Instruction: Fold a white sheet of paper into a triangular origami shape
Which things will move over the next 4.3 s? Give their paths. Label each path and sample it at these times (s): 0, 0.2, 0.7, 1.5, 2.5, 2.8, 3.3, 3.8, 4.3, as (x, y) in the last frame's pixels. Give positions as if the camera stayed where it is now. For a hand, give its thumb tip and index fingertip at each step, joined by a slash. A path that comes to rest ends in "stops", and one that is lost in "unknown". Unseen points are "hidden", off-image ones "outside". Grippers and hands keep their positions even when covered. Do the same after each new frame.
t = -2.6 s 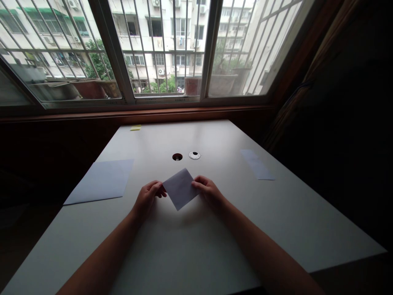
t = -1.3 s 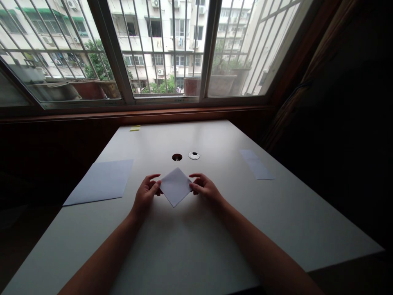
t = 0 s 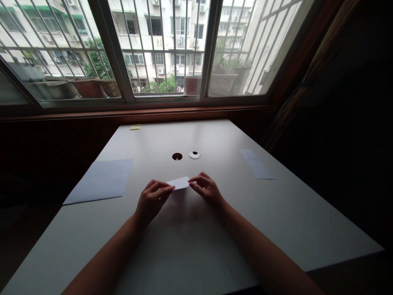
left hand: (169, 193)/(176, 187) (170, 193)/(177, 188) (171, 196)/(177, 191) (168, 187)/(161, 171) (161, 182)/(160, 175) (159, 181)/(156, 172) (158, 182)/(160, 176) (172, 194)/(176, 191) (170, 193)/(174, 190)
right hand: (191, 185)/(189, 183) (187, 192)/(185, 187) (186, 194)/(181, 191) (188, 187)/(188, 178) (185, 195)/(184, 175) (185, 195)/(184, 175) (189, 187)/(190, 172) (190, 184)/(189, 172) (189, 190)/(187, 185)

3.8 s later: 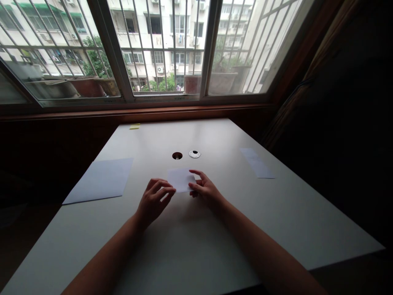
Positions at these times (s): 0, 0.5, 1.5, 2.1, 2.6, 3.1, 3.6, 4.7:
small square white origami paper: (179, 180) (178, 184) (176, 186) (173, 180) (178, 189) stops
left hand: (172, 194)/(177, 190) (171, 192)/(175, 189) (166, 189)/(170, 188) (161, 186)/(163, 182) (171, 197)/(176, 195) (169, 195)/(173, 194) (169, 195)/(173, 193) (173, 200)/(177, 199)
right hand: (191, 183)/(190, 172) (189, 189)/(187, 184) (188, 193)/(186, 194) (190, 190)/(186, 181) (185, 196)/(181, 194) (190, 191)/(183, 188) (187, 193)/(183, 191) (187, 199)/(180, 197)

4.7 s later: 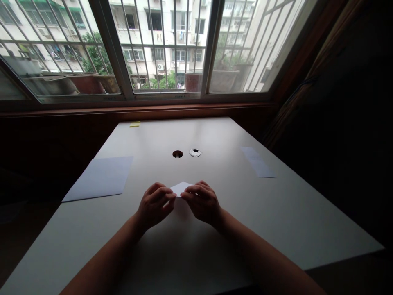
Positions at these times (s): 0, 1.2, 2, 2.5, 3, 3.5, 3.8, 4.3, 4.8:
small square white origami paper: (180, 188) (185, 186) (174, 189) (174, 193) (171, 185) stops
left hand: (173, 199)/(177, 198) (169, 191)/(168, 177) (159, 179)/(160, 185) (168, 184)/(164, 175) (160, 179)/(161, 173) (161, 179)/(163, 172) (161, 179)/(164, 172) (164, 181)/(165, 172) (171, 190)/(167, 170)
right hand: (187, 198)/(180, 196) (201, 179)/(200, 180) (186, 186)/(190, 192) (186, 186)/(189, 192) (193, 179)/(192, 175) (183, 195)/(181, 180) (184, 193)/(181, 178) (184, 194)/(181, 178) (178, 212)/(179, 178)

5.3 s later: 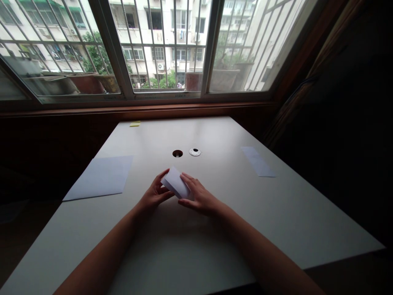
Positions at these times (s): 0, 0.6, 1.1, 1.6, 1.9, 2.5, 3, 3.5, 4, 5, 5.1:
small square white origami paper: (176, 184) (177, 181) (180, 177) (181, 179) (185, 179) (184, 180) (175, 175) (177, 179) (175, 183) stops
left hand: (173, 193)/(169, 170) (172, 189)/(168, 171) (171, 189)/(168, 171) (173, 193)/(175, 188) (177, 205)/(179, 196) (171, 190)/(173, 183) (166, 181)/(162, 168) (172, 192)/(175, 189) (170, 194)/(176, 190) (168, 194)/(174, 190) (167, 193)/(172, 189)
right hand: (181, 204)/(181, 176) (189, 187)/(183, 173) (196, 177)/(188, 176) (197, 175)/(192, 173) (198, 174)/(195, 174) (196, 175)/(195, 175) (192, 181)/(189, 171) (188, 185)/(185, 184) (188, 186)/(185, 188) (192, 188)/(189, 189) (197, 184)/(193, 185)

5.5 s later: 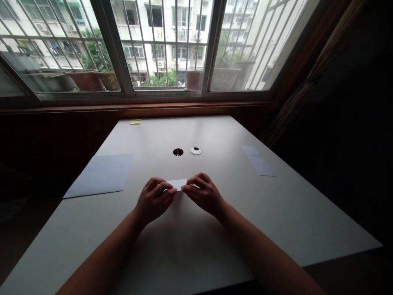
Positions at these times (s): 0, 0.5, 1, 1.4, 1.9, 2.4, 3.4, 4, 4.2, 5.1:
small square white origami paper: (177, 184) (183, 183) (186, 175) (183, 183) (183, 184) (185, 181) (184, 186) (183, 186) (182, 185) (180, 180)
left hand: (172, 193)/(177, 190) (169, 189)/(172, 187) (169, 185)/(169, 174) (168, 183)/(171, 182) (166, 180)/(169, 173) (172, 187)/(172, 173) (180, 202)/(180, 181) (177, 195)/(178, 180) (173, 189)/(176, 178) (164, 178)/(166, 180)
right hand: (187, 192)/(182, 188) (196, 183)/(192, 181) (204, 175)/(202, 174) (198, 178)/(197, 178) (198, 176)/(194, 172) (200, 173)/(196, 171) (197, 176)/(193, 174) (196, 177)/(192, 175) (195, 179)/(191, 176) (194, 181)/(192, 171)

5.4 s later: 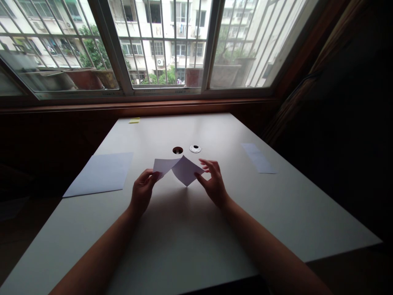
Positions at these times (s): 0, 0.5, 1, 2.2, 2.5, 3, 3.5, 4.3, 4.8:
small square white origami paper: (181, 170) (181, 175) (177, 180) (176, 180) (177, 180) (177, 182) (179, 183) (181, 177) (182, 179)
left hand: (158, 174)/(161, 175) (166, 184)/(169, 183) (163, 184)/(165, 184) (152, 177)/(151, 166) (153, 178)/(158, 172) (167, 190)/(176, 183) (173, 215)/(183, 187) (166, 182)/(166, 178) (169, 186)/(171, 183)
right hand: (198, 173)/(199, 161) (194, 183)/(184, 178) (191, 187)/(184, 188) (189, 205)/(174, 188) (192, 201)/(179, 184) (195, 194)/(180, 185) (206, 188)/(188, 184) (199, 183)/(204, 186) (203, 186)/(200, 186)

